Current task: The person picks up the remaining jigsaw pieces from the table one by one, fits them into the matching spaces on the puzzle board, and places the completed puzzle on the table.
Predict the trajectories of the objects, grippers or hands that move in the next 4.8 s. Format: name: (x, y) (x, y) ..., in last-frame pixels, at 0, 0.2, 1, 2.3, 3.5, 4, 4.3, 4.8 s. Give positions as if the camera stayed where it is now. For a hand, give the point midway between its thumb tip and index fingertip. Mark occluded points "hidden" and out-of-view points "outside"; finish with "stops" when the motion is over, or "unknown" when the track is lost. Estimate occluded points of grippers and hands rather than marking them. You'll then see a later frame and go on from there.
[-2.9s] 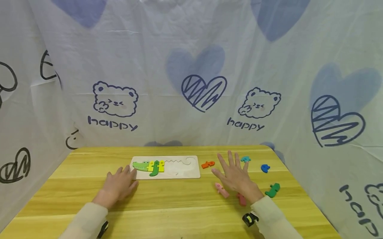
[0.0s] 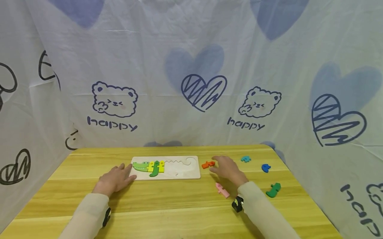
orange puzzle piece: (208, 165) (208, 165) (206, 164) (204, 162) (198, 163) (188, 166) (180, 167) (174, 168)
right hand: (209, 162) (207, 163) (202, 163) (200, 161) (195, 161) (185, 164) (178, 165) (172, 166)

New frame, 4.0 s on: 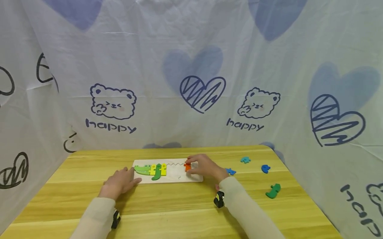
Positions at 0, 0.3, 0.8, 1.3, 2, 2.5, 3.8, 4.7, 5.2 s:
orange puzzle piece: (188, 167) (180, 169) (174, 170) (169, 170) stops
right hand: (185, 165) (177, 167) (171, 168) (167, 169) (166, 169) (166, 169) (182, 164) (206, 170) (211, 175)

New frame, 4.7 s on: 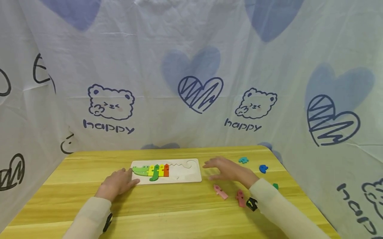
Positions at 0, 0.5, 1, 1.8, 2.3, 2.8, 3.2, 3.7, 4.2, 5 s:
light pink puzzle piece: (221, 192) (221, 192) (221, 192) (221, 192) (221, 192) (220, 192) (216, 193) (207, 187) (197, 180) (186, 174)
right hand: (204, 170) (209, 175) (212, 179) (212, 187) (214, 192) (218, 193) (211, 191) (201, 183) (192, 178) (182, 172)

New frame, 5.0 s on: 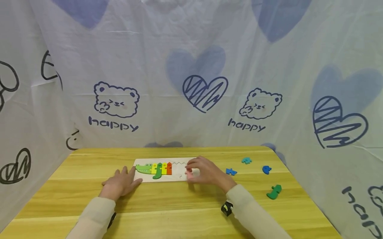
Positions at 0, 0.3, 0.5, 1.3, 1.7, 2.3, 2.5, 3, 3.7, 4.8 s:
light pink puzzle piece: (189, 173) (187, 173) (185, 172) (181, 170) (177, 169) (175, 169) stops
right hand: (185, 171) (183, 169) (182, 169) (177, 167) (174, 167) (172, 165) (172, 165) (171, 167) stops

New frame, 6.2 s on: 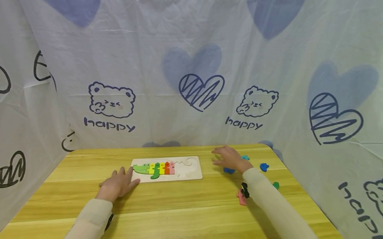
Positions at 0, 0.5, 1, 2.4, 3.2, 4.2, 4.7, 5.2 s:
dark pink puzzle piece: (242, 197) (242, 197) (242, 197) (240, 196) (216, 186) (195, 172) (191, 170) (185, 168)
right hand: (210, 156) (222, 157) (228, 163) (232, 192) (212, 182) (192, 170) (187, 167) (182, 165)

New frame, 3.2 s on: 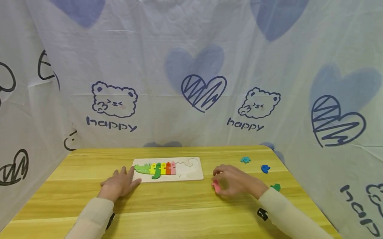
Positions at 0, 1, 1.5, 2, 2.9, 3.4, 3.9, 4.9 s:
dark pink puzzle piece: (217, 187) (196, 172) (192, 171) (186, 168) (179, 169) stops
right hand: (213, 183) (193, 170) (188, 167) (184, 166) (176, 166) stops

